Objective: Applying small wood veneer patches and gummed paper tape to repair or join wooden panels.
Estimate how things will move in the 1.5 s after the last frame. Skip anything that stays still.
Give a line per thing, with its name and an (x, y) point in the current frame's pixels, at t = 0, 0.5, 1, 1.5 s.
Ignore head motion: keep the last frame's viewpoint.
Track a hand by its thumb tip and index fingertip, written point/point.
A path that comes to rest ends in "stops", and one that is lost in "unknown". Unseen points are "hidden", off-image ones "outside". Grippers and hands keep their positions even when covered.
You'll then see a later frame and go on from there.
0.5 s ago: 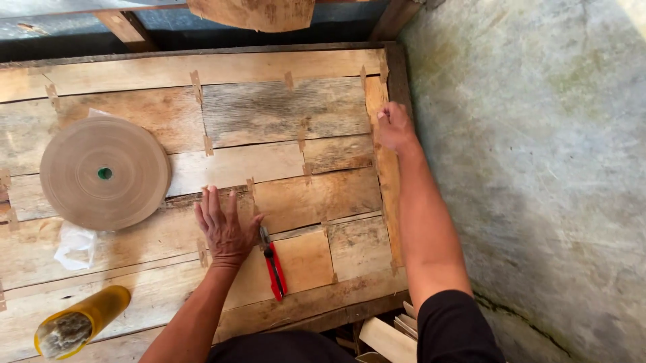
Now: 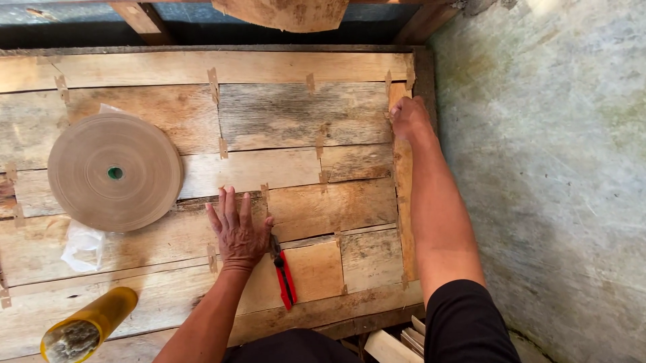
right hand: (395, 112)/(397, 111) (389, 114)/(398, 114) (387, 114)/(427, 103) (389, 125)/(408, 107)

